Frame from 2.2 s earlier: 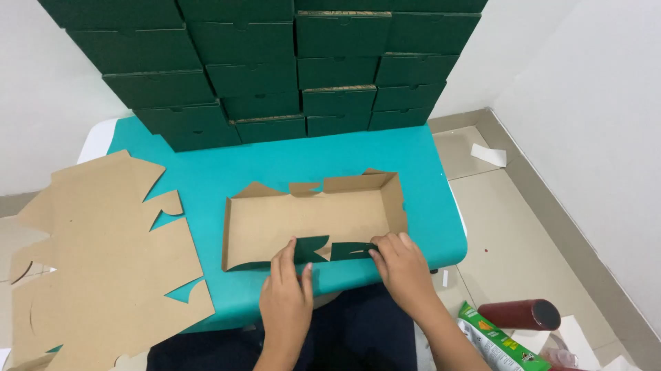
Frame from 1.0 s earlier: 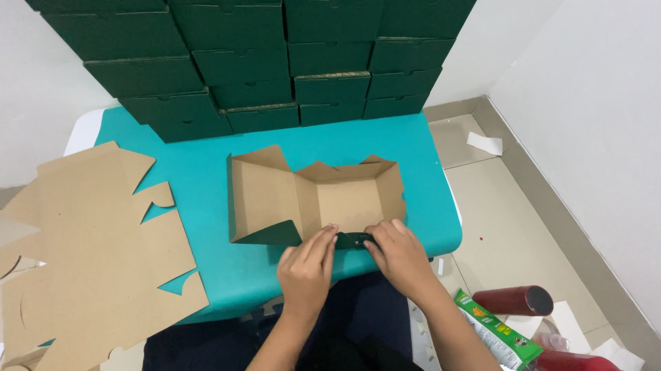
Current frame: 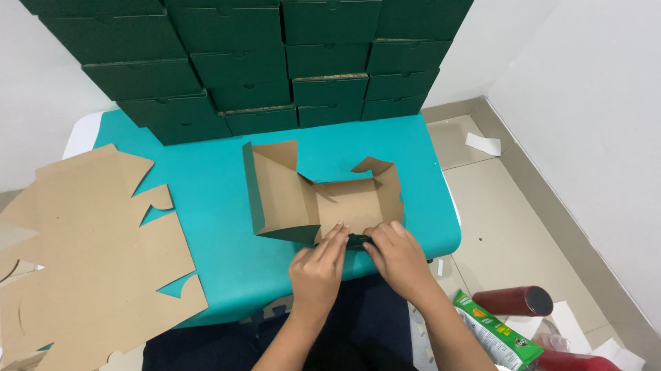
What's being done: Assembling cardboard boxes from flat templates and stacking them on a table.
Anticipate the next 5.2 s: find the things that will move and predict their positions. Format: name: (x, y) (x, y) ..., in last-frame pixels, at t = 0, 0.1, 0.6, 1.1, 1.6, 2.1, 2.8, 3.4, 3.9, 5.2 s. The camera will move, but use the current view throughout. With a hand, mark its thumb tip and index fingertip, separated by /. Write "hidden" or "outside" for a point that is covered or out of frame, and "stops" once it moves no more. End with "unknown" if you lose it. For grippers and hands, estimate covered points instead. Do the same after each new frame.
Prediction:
green cardboard box with leaf-patterned lid: (324, 198) (323, 198) (353, 194) (354, 201) (337, 201) (322, 189) (342, 180) (342, 181) (342, 182) (332, 181)
left hand: (347, 240)/(347, 227) (347, 241)/(347, 230) (357, 245)/(358, 230) (337, 247)/(343, 232) (318, 236)/(300, 205) (324, 260)/(320, 220) (294, 229)/(302, 219) (309, 227)/(310, 221) (310, 229)/(314, 220) (294, 223)/(283, 225)
right hand: (363, 246)/(365, 238) (363, 245)/(366, 237) (365, 246)/(363, 239) (396, 215)/(399, 191) (387, 235)/(388, 209) (349, 221)/(337, 198) (366, 222)/(363, 219) (347, 216)/(349, 212) (343, 222)/(343, 218) (325, 230)/(319, 222)

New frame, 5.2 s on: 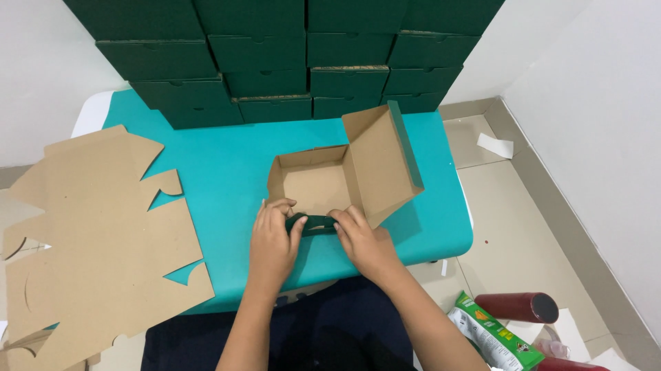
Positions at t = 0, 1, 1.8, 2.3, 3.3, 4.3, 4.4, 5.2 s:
green cardboard box with leaf-patterned lid: (346, 177) (350, 177) (333, 196) (331, 194) (328, 220) stops
left hand: (305, 218)/(293, 219) (339, 243)/(328, 190) (289, 205)/(275, 180) (272, 188)/(269, 165) (274, 215)/(280, 180) (270, 223)/(282, 185) stops
right hand: (336, 227)/(329, 218) (338, 231)/(327, 220) (370, 205)/(371, 217) (402, 157)/(390, 149) (381, 203)/(374, 189) (381, 207)/(374, 192) (382, 207)/(372, 193) (377, 216)/(370, 198)

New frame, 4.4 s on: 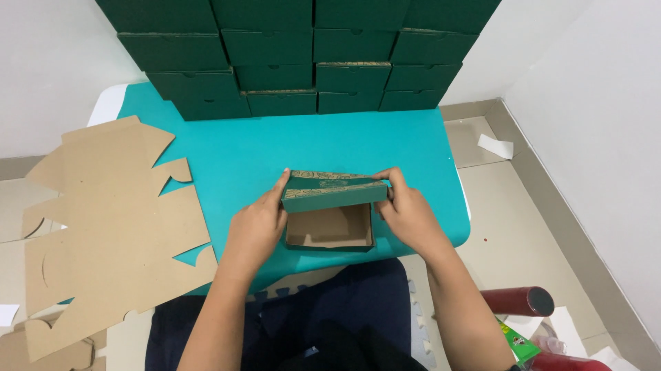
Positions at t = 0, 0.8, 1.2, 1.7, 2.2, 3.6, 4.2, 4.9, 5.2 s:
green cardboard box with leaf-patterned lid: (333, 208) (332, 207) (331, 207) (331, 208) (329, 214) (167, 71) outside hidden hidden
left hand: (277, 209)/(288, 173) (277, 212)/(288, 174) (277, 213)/(288, 174) (286, 227)/(291, 181) (309, 257)/(306, 221) (196, 201)/(115, 142) outside (107, 252)/(104, 221) (97, 338)/(69, 303)
right hand: (383, 197)/(375, 183) (379, 205)/(372, 187) (386, 212)/(374, 191) (386, 232)/(367, 195) (367, 240)/(353, 220) (271, 127)/(266, 87) outside (200, 234)/(185, 217) (206, 284)/(182, 266)

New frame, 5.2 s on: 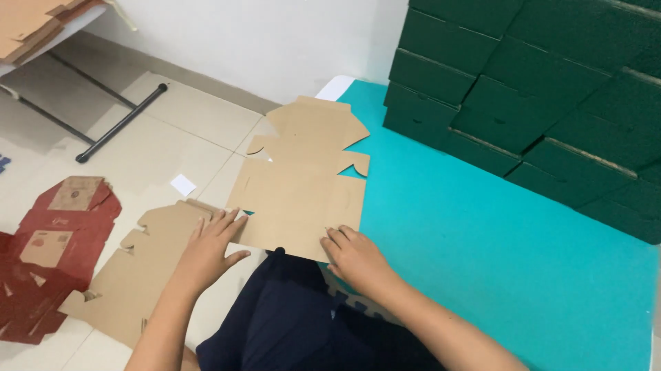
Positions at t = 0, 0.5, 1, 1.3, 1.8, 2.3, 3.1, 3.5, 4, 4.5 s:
die-cut cardboard box template, brown and green: (303, 180) (302, 179) (339, 177) (451, 249) (486, 257) (485, 252) (484, 254) (485, 254) (491, 269) (475, 261)
left hand: (248, 254)/(246, 218) (237, 227)/(245, 216) (265, 209)/(275, 202) (368, 293)/(381, 291) (425, 340)/(438, 332) (431, 348)/(450, 307) (424, 343)/(459, 317) (403, 333)/(430, 302) (450, 351)/(469, 321) (441, 347)/(459, 296)
right hand: (330, 267)/(323, 241) (340, 245)/(330, 235) (413, 226)/(392, 214) (495, 363)/(483, 343) (516, 343)/(511, 338) (451, 330)/(452, 317) (475, 340)/(477, 323) (476, 338)/(470, 320) (527, 296)/(518, 293) (492, 276)/(493, 271)

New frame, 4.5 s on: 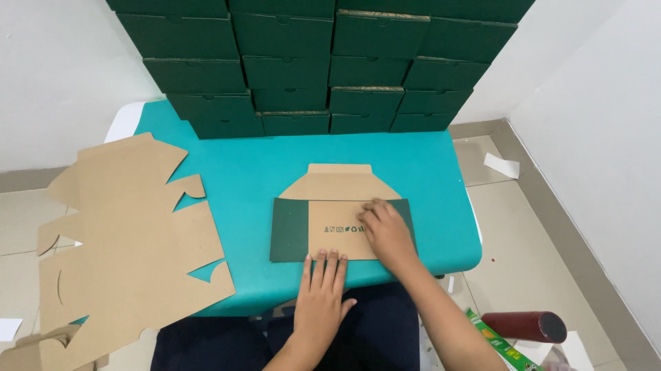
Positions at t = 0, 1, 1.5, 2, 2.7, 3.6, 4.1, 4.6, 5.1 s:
die-cut cardboard box template, brown and green: (341, 218) (341, 216) (348, 232) (341, 207) (343, 206) (347, 206) (390, 192) (374, 220) (357, 215)
left hand: (356, 304)/(345, 255) (318, 278)/(291, 242) (305, 268)/(293, 246) (332, 255)/(320, 223) (347, 287)/(336, 250) (335, 286)/(327, 254) (299, 267)/(299, 242) (290, 280)/(299, 272) (266, 263)/(260, 250)
right hand: (361, 221)/(360, 216) (375, 263)/(380, 230) (394, 269)/(393, 255) (377, 234)/(377, 214) (366, 257)/(358, 250) (400, 188)/(397, 183) (404, 238)/(389, 227) (362, 273)/(340, 254) (330, 293)/(329, 259)

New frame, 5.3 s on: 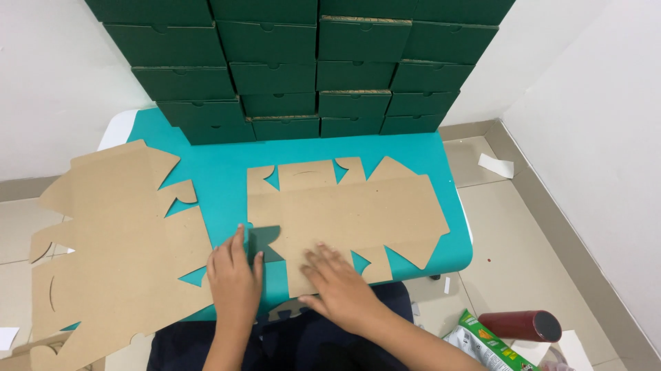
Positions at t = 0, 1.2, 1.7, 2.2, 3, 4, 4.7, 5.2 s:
die-cut cardboard box template, brown and green: (346, 216) (342, 209) (345, 210) (343, 208) (335, 215) (324, 219) (319, 221) (319, 221)
left hand: (259, 252)/(242, 227) (300, 286)/(279, 251) (314, 294)/(290, 254) (311, 306)/(289, 253) (338, 301)/(332, 255) (355, 295)/(337, 252) (364, 303)/(361, 258) (372, 302)/(366, 254)
right hand: (298, 300)/(301, 267) (335, 243)/(344, 206) (310, 280)/(304, 252) (341, 254)/(343, 246) (359, 283)/(353, 267) (356, 278)/(356, 256) (389, 250)/(398, 230) (386, 262)/(387, 255)

